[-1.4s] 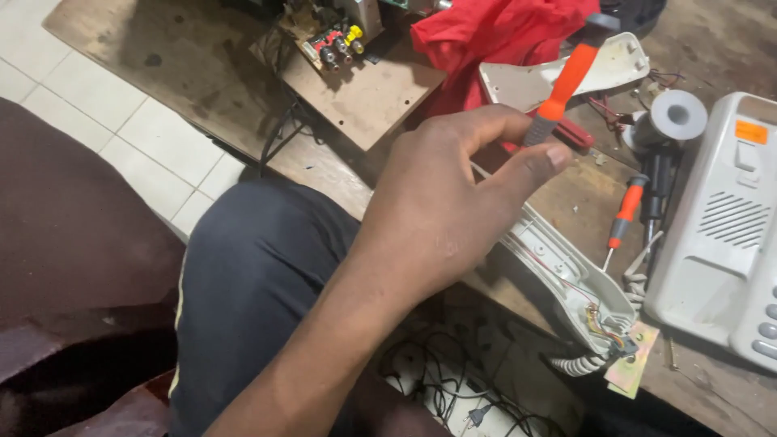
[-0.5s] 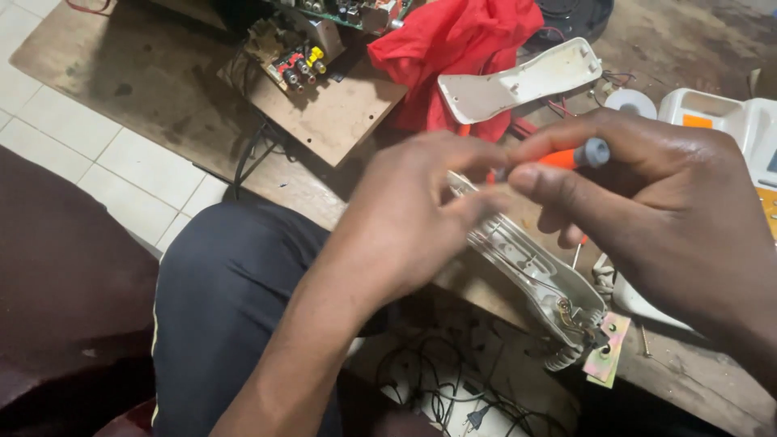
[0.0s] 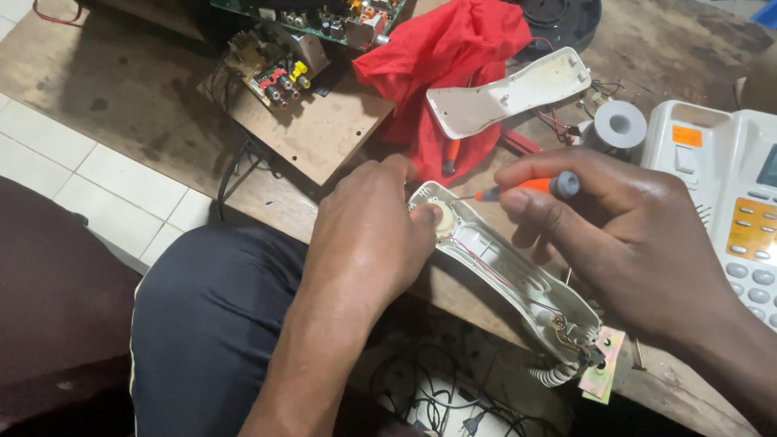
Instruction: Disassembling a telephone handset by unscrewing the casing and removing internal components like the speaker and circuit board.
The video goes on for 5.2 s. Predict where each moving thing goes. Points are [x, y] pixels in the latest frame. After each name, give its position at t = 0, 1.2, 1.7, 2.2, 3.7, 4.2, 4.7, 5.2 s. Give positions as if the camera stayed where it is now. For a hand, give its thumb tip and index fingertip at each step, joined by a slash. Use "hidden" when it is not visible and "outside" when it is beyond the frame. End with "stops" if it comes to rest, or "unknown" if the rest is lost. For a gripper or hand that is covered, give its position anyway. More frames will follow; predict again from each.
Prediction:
orange and grey precision screwdriver: [516, 191] [523, 205] [521, 212] [521, 214] [527, 219] [525, 217] stops
left hand: [428, 212]/[407, 190] [436, 214]/[444, 204] [437, 215]/[443, 203] [438, 217]/[450, 204] [436, 241]/[459, 220] [420, 249]/[464, 202] [431, 240]/[462, 218] [431, 246]/[464, 215]
right hand: [514, 197]/[504, 194] [520, 216]/[511, 212] [520, 221]/[507, 219] [515, 225]/[504, 214] [518, 226]/[510, 218] [520, 223]/[514, 215] [517, 222]/[516, 214] [526, 212]/[524, 211]

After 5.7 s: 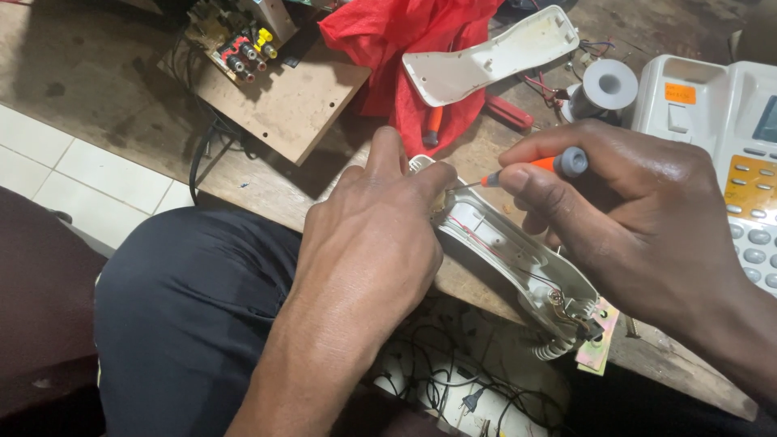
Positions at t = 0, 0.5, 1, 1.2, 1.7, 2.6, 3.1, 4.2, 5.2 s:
left hand: [410, 219]/[447, 191] [448, 189]/[448, 185] [421, 195]/[450, 185] [421, 192]/[449, 186] [421, 213]/[450, 181] [450, 188]/[443, 186] stops

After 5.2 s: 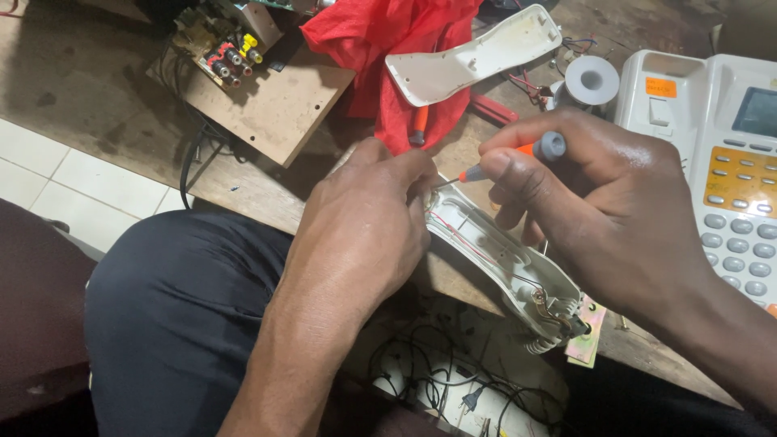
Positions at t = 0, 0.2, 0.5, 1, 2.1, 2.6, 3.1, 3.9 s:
left hand: [429, 189]/[430, 188] [427, 191]/[432, 186] [428, 190]/[430, 186] [426, 189]/[432, 182] [425, 184]/[436, 174] [387, 220]/[434, 163] [419, 203]/[433, 188] [429, 183]/[409, 187]
right hand: [493, 158]/[492, 172] [496, 158]/[495, 171] [484, 167]/[483, 173] [485, 166]/[485, 176] [485, 167]/[487, 171] [477, 179]/[479, 178] [480, 174]/[484, 179] [481, 171]/[484, 176]

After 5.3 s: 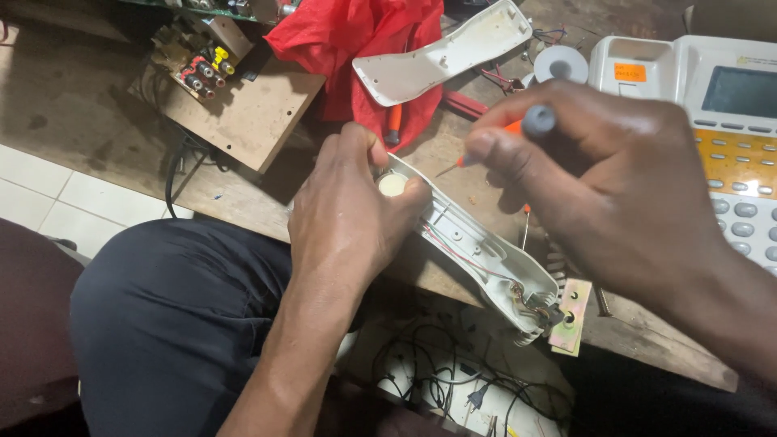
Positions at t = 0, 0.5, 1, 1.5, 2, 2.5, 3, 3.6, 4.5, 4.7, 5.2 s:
orange and grey precision screwdriver: [492, 143] [479, 171] [447, 186] stops
open white handset shell with speaker and wires: [464, 240] [464, 243] [463, 243] [463, 245] [460, 246] [456, 241] [454, 240] [464, 253] [459, 257] [468, 259] [468, 257]
black-handled screwdriver: hidden hidden hidden [529, 188] [491, 114] [451, 141] [463, 145] [431, 145] hidden hidden [458, 137]
left hand: [419, 189]/[380, 173] [416, 185]/[383, 162] [414, 194]/[397, 163] [417, 191]/[400, 165] [378, 180]/[394, 151] [369, 180]/[381, 156] [356, 187]/[381, 150] [444, 173]/[448, 122] [422, 191]/[461, 165] [436, 222]/[465, 200] [459, 198]/[438, 148]
right hand: [481, 139]/[481, 152] [483, 201]/[470, 186] [566, 153]/[570, 162] [542, 152]/[552, 150] [481, 137]/[477, 107] [442, 162]/[448, 130] [416, 167]/[473, 160] [434, 184]/[428, 117] [422, 151]/[500, 147] [399, 163]/[491, 155] [398, 139]/[503, 184]

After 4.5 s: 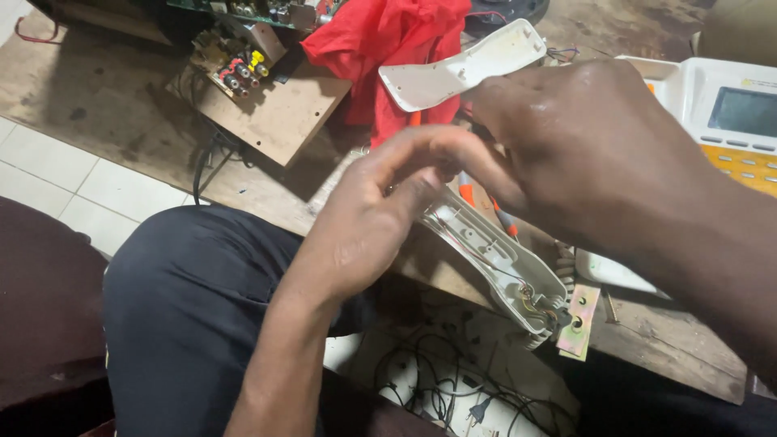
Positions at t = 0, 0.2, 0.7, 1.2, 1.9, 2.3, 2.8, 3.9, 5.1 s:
open white handset shell with speaker and wires: [478, 244] [485, 249] [485, 247] [483, 249] [488, 255] [438, 283] [443, 252] [450, 295] [416, 239]
black-handled screwdriver: hidden hidden [478, 135] [463, 136] [451, 140] [458, 132] hidden hidden [528, 171]
left hand: [446, 181]/[483, 160] [456, 214]/[485, 192] [479, 190]/[461, 144] [463, 178]/[477, 161] [470, 175]/[454, 147] [459, 177]/[452, 156] [469, 202]/[454, 158] [461, 198]/[459, 177] [410, 165]/[405, 137]
right hand: [444, 148]/[517, 147] [422, 158]/[508, 155] [423, 136]/[520, 181] [421, 132]/[518, 165] [441, 151]/[494, 143] [435, 145]/[489, 162] [454, 200]/[471, 185] [451, 252]/[438, 209] [403, 314]/[444, 233]

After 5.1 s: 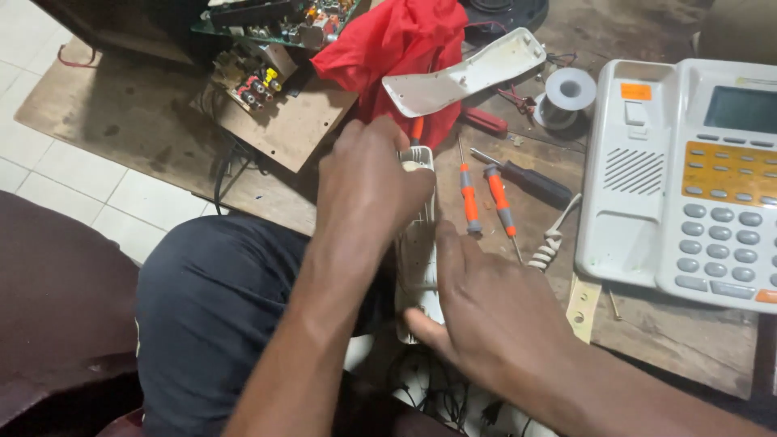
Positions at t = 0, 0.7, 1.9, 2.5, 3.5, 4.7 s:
open white handset shell with speaker and wires: [418, 243] [438, 204] [439, 201] [448, 192] [460, 184] [461, 186]
white coiled telephone cord: [546, 249] [546, 249] [546, 249] [476, 313] [475, 309] [512, 295]
left hand: [410, 174]/[406, 149] [406, 148]/[398, 121] [425, 163]/[411, 111] [418, 186]/[413, 134] [429, 202]/[426, 151] [485, 284]/[454, 295]
right hand: [407, 314]/[444, 237] [461, 236]/[460, 187] [464, 246]/[457, 209] [482, 308]/[501, 287] [501, 271]/[505, 271] [547, 318]/[547, 307]

